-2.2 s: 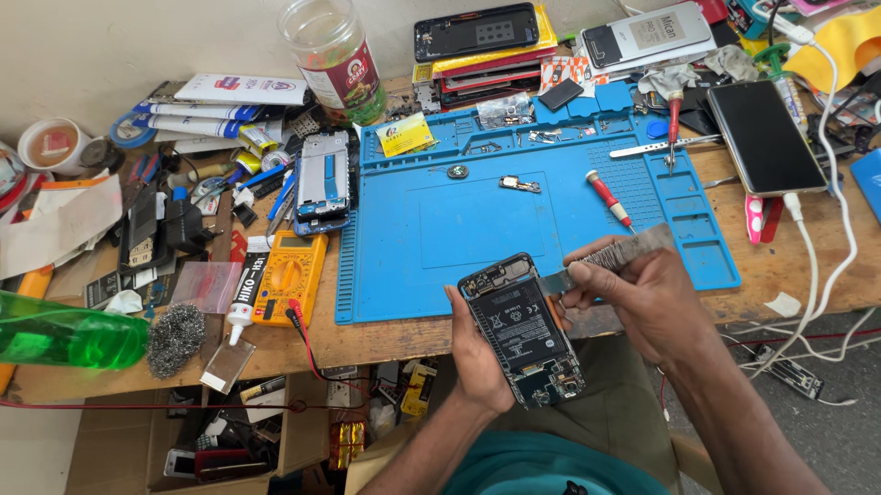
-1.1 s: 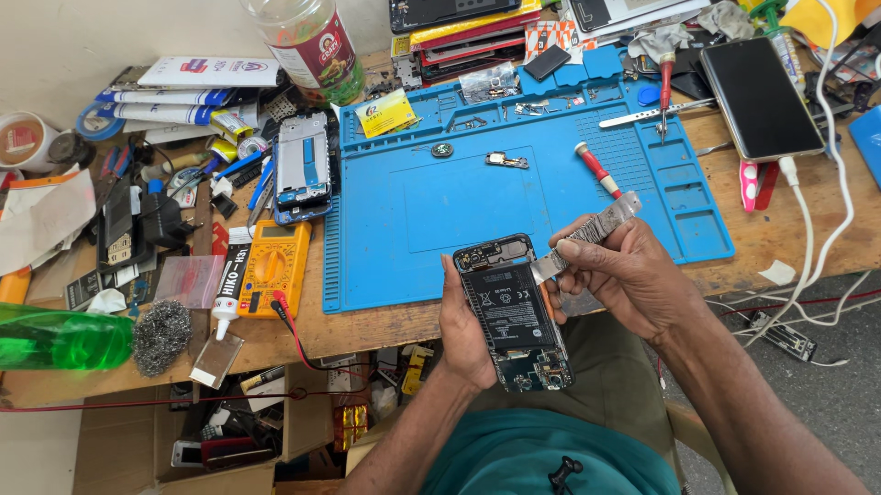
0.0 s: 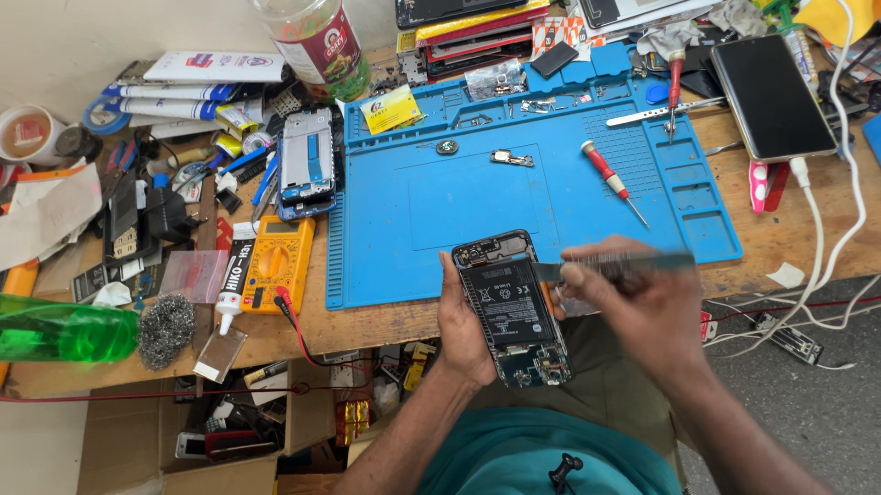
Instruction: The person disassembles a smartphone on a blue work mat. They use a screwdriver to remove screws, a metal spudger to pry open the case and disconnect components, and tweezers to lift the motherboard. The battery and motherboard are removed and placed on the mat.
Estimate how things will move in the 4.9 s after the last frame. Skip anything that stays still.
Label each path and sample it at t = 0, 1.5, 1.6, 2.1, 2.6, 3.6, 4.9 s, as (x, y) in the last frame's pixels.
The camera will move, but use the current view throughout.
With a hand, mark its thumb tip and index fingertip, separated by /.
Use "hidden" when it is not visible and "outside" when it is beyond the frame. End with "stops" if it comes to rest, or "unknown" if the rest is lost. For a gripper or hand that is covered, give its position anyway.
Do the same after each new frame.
black phone battery: (509, 302) (510, 295) (510, 295) (516, 296) (512, 298) (516, 301) (488, 297)
flat metal spudger: (615, 267) (626, 328) (630, 314) (630, 303) (620, 296) (604, 277) (574, 314)
left hand: (440, 257)/(534, 262) (432, 258)/(530, 260) (432, 258)/(532, 260) (440, 256)/(543, 267) (444, 261)/(538, 267) (445, 259)/(539, 262) (501, 285)/(449, 218)
right hand: (577, 273)/(575, 259) (585, 328)/(585, 303) (589, 323)/(587, 301) (591, 315)/(588, 297) (590, 309)/(587, 295) (592, 292)/(583, 283) (539, 321)/(544, 300)

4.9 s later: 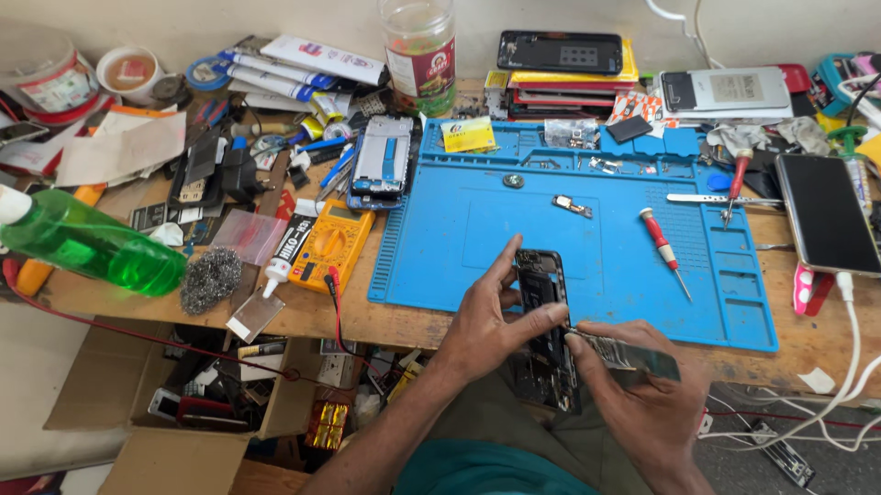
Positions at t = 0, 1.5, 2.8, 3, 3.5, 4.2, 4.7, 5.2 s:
opened smartphone chassis: (546, 330) (538, 324) (520, 334) (515, 332) (553, 306) (563, 301) (548, 310) (637, 261)
black phone battery: (538, 319) hidden hidden hidden (493, 304) (504, 296) (493, 301) (439, 291)
flat metal spudger: (622, 352) (636, 249) stops
left hand: (558, 309)/(513, 239) (541, 299)/(519, 236) (533, 308)/(509, 241) (529, 310)/(494, 229) (493, 295)/(494, 260) (494, 278)/(506, 257) (461, 256)/(525, 267) (394, 261)/(440, 239)
right hand: (584, 352)/(593, 333) (549, 317)/(547, 299) (530, 344)/(538, 320) (527, 344)/(535, 319) (583, 282)/(576, 273) (601, 276)/(586, 276) (578, 288)/(557, 288) (669, 241)/(654, 231)

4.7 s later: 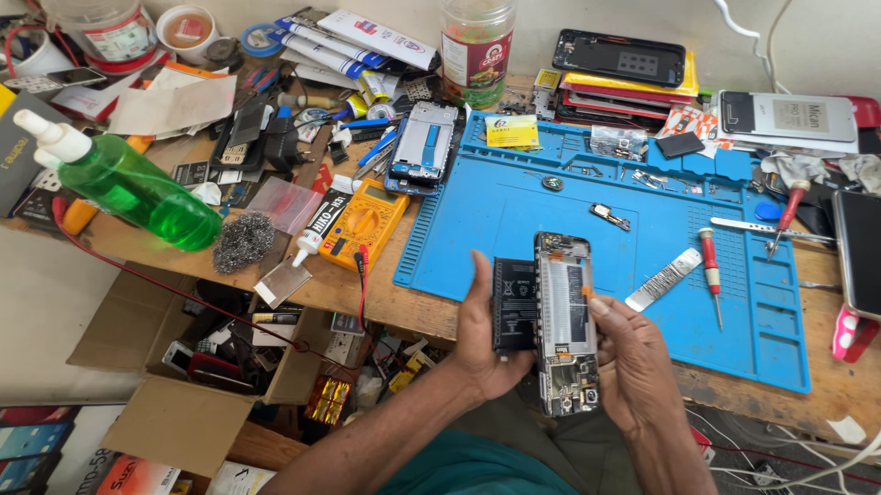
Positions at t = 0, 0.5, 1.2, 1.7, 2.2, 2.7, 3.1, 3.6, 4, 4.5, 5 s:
opened smartphone chassis: (567, 323) (663, 288) (634, 294) (634, 294) (658, 299) (621, 296) (576, 244) (567, 276) (551, 298) (549, 280) (544, 272)
black phone battery: (516, 305) (461, 288) (534, 306) (474, 207) (497, 131) (487, 136) stops
left hand: (487, 256)/(551, 276) (418, 251)/(466, 236) (511, 284)/(544, 268) (462, 228)/(448, 194) (503, 150)/(488, 124) (563, 245)/(578, 224) (546, 285)/(532, 244) (545, 332)/(517, 231) (503, 327)/(515, 226) (501, 309)/(510, 231) (499, 298)/(511, 226)
right hand: (598, 306)/(576, 303) (697, 273)/(683, 260) (554, 323)/(542, 309) (635, 276)/(639, 254) (640, 353)/(696, 299) (640, 361)/(668, 278) (608, 318)/(633, 276) (604, 309)/(598, 273) (598, 297)/(577, 281) (617, 270)/(613, 255) (571, 286)/(556, 264)

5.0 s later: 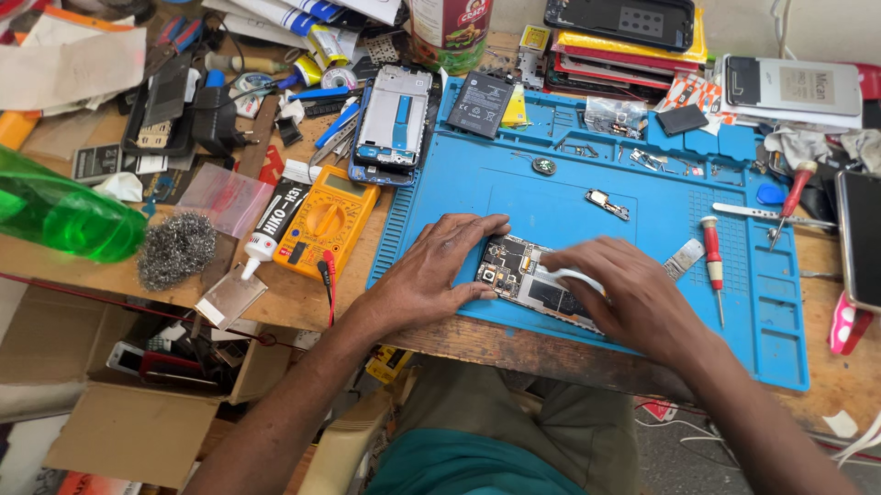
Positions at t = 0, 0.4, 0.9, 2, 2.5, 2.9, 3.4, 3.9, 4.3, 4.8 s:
opened smartphone chassis: (545, 285) (538, 292) (530, 287) (524, 281) (543, 302) (549, 304) (536, 303) (569, 262) (573, 247) (574, 241)
red and white screwdriver: (714, 264) (714, 264) (714, 264) (714, 264) (714, 264) (714, 264) (687, 255) (744, 192) (684, 134) (695, 145)
left hand: (487, 300)/(503, 219) (483, 291)/(497, 210) (482, 290)/(490, 204) (477, 293)/(488, 203) (484, 257)/(494, 197) (487, 237)/(494, 192) (448, 209)/(535, 197) (527, 145)/(614, 174) (541, 143)/(621, 171) (543, 145)/(618, 173)
right hand: (567, 288)/(552, 264) (534, 268)/(508, 250) (551, 269)/(506, 258) (575, 289)/(529, 270) (565, 325)/(560, 252) (558, 357)/(556, 265) (663, 260)/(668, 238) (727, 215)/(748, 162) (668, 134)/(688, 100) (675, 146)/(702, 114)

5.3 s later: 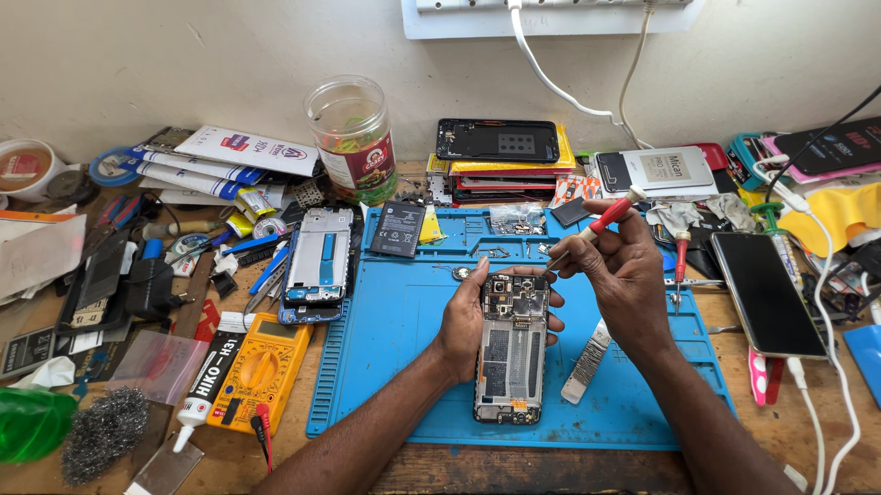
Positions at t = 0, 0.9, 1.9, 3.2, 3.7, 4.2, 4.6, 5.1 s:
opened smartphone chassis: (512, 348) (522, 356) (520, 357) (519, 347) (517, 338) (515, 311) (513, 315) (529, 324)
red and white screwdriver: (592, 231) (578, 225) (569, 234) (619, 233) (662, 345) (675, 370) stops
silver tweezers: (670, 283) (670, 283) (670, 283) (670, 283) (670, 283) (670, 283) (686, 273) (777, 339)
left hand: (479, 260)/(546, 273) (501, 264)/(563, 289) (502, 264)/(563, 292) (482, 254)/(550, 267) (476, 251)/(541, 253) (464, 244)/(522, 235) (461, 243)/(520, 235) (475, 251)/(533, 239)
right hand: (575, 243)/(585, 206) (567, 245)/(567, 207) (567, 243)/(551, 222) (597, 249)/(642, 188) (656, 375)/(666, 327) (829, 354)/(825, 332) (738, 281)/(720, 271) (819, 377)/(816, 348)

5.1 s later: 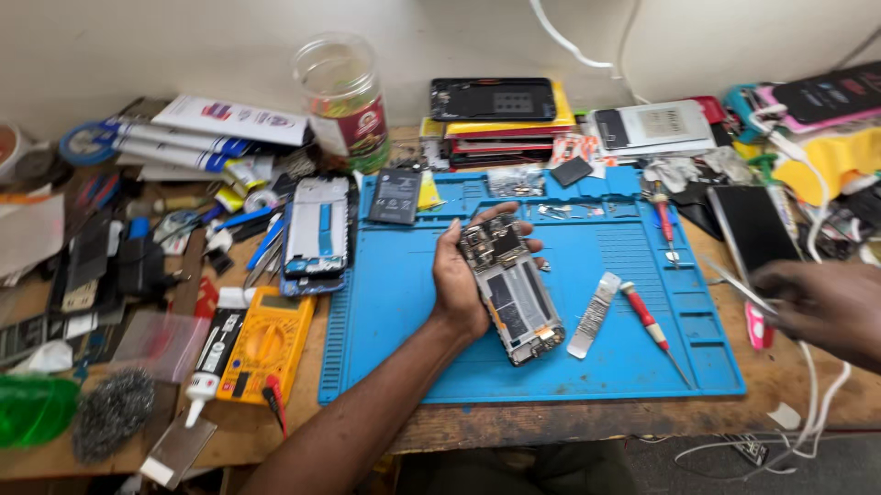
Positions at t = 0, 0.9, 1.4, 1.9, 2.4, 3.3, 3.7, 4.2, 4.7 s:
silver tweezers: (746, 293) (567, 312) (552, 323) (569, 318) (634, 304) (630, 298) (624, 297) (603, 321) (625, 285)
left hand: (455, 217)/(514, 202) (470, 223)/(530, 216) (453, 214)/(505, 220) (524, 251)/(522, 240) (537, 261)/(531, 239) (534, 267)/(531, 230) (530, 269)/(520, 224) stops
right hand: (781, 326)/(779, 299) (541, 311)/(529, 285) (524, 327)/(523, 286) (554, 313)/(554, 264) (592, 284)/(590, 258) (587, 300)/(577, 281) (581, 297)/(573, 278) (564, 304)/(559, 282) (578, 284)/(568, 273)

